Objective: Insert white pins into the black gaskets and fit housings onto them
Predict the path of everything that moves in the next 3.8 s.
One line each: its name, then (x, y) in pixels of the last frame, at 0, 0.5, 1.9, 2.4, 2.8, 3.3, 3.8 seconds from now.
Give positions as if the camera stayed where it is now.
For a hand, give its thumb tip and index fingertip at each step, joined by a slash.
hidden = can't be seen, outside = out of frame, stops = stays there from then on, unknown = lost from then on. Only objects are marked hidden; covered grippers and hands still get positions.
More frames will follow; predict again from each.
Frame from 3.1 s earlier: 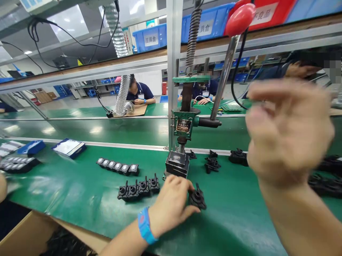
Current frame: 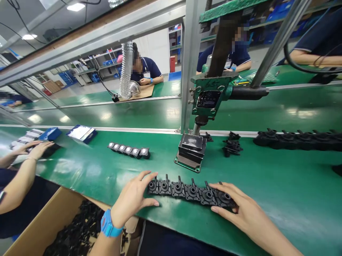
black plastic housing: (227, 199) (244, 202) hidden hidden hidden hidden hidden
row of black housings: (186, 191) (200, 195) outside hidden hidden hidden hidden
row of black gaskets with white centers: hidden hidden hidden (118, 172) (118, 172) (121, 173) (127, 179)
left hand: (157, 199)/(157, 172) (173, 192)/(178, 182) outside unknown
right hand: (213, 203)/(208, 185) (232, 208)/(226, 188) outside unknown

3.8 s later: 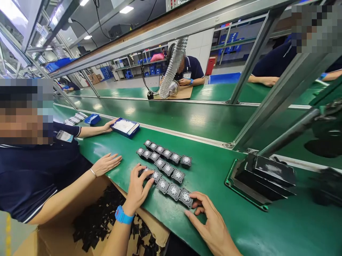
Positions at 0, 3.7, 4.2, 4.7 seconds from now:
row of black gaskets with white centers: (162, 185) (255, 236) stops
bunch of white pins: hidden (146, 130) (147, 126) (182, 133)
left hand: (150, 177)/(153, 170) (147, 131)/(143, 131) (150, 122)/(148, 124) (179, 135)/(176, 134)

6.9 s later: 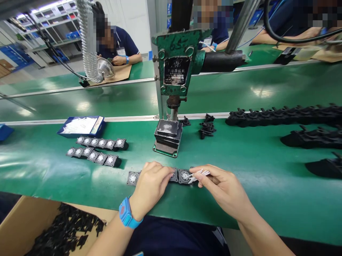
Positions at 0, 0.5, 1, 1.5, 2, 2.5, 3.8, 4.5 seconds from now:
bunch of white pins: (198, 175) (200, 175) (214, 169) (214, 168) (211, 171) (209, 171) (211, 177) (168, 168)
left hand: (171, 172)/(174, 172) (190, 174)/(197, 163) (185, 171)/(188, 173) (186, 171)/(188, 174) (185, 173)/(186, 172) (190, 171)/(188, 172) (208, 187)/(203, 172) (137, 171)/(136, 169)
right hand: (196, 171)/(189, 173) (197, 172)/(189, 170) (208, 167)/(205, 168) (208, 165)/(205, 166) (207, 169)/(203, 173) (205, 168)/(201, 171) (203, 174)/(197, 168) (162, 167)/(162, 172)

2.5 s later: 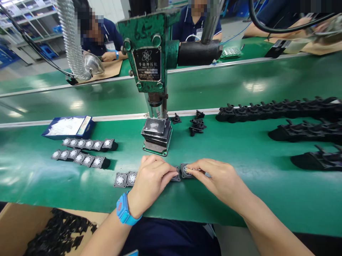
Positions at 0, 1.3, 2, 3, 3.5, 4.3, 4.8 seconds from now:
bunch of white pins: (196, 169) (195, 176) (153, 168) (150, 172) (149, 174) (122, 165) (126, 165)
left hand: (177, 170)/(175, 171) (191, 187)/(186, 172) (123, 173)/(122, 170) (130, 176)/(133, 178) (135, 189)/(131, 167) (112, 177)/(115, 176) (116, 176)/(119, 174)
right hand: (192, 166)/(188, 170) (187, 174)/(183, 167) (147, 167)/(148, 173) (143, 171)/(140, 168) (136, 174)/(147, 174) (112, 166)/(119, 163) (117, 165)/(123, 165)

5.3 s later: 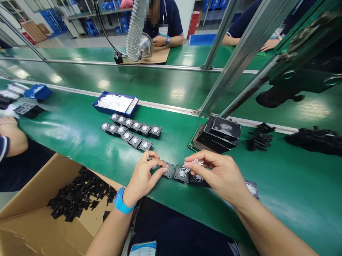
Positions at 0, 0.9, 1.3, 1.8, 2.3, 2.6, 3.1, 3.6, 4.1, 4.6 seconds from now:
bunch of white pins: (193, 164) (186, 161) (163, 159) (140, 146) (132, 147) (138, 145) (135, 146) (127, 153) (127, 155) (130, 155)
left hand: (164, 166)/(165, 164) (173, 174)/(170, 159) (166, 164)/(169, 157) (143, 148)/(150, 149) (133, 145)/(139, 144) (141, 147)/(146, 150) (136, 146)/(141, 147) (129, 153)/(133, 152) (129, 155)/(132, 154) (132, 155)/(135, 153)
right hand: (185, 161)/(186, 162) (174, 161)/(183, 160) (151, 159)/(159, 161) (138, 143)/(139, 144) (140, 133)/(145, 135) (136, 137)/(140, 138) (135, 137)/(137, 137) (147, 132)/(151, 137) (146, 133)/(146, 137) (144, 134)/(148, 138)

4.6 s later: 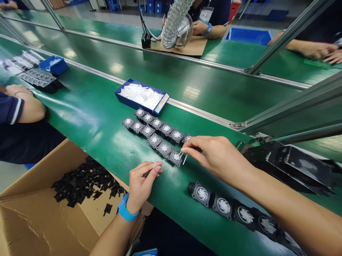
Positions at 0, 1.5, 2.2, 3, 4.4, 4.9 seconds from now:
white pin: (185, 159) (179, 156) (179, 156) (179, 156) hidden hidden
right hand: (184, 147)/(186, 151) (167, 139)/(166, 142) (160, 131)/(152, 120) (165, 143)/(169, 134) (156, 137)/(161, 137) (157, 135)/(152, 135)

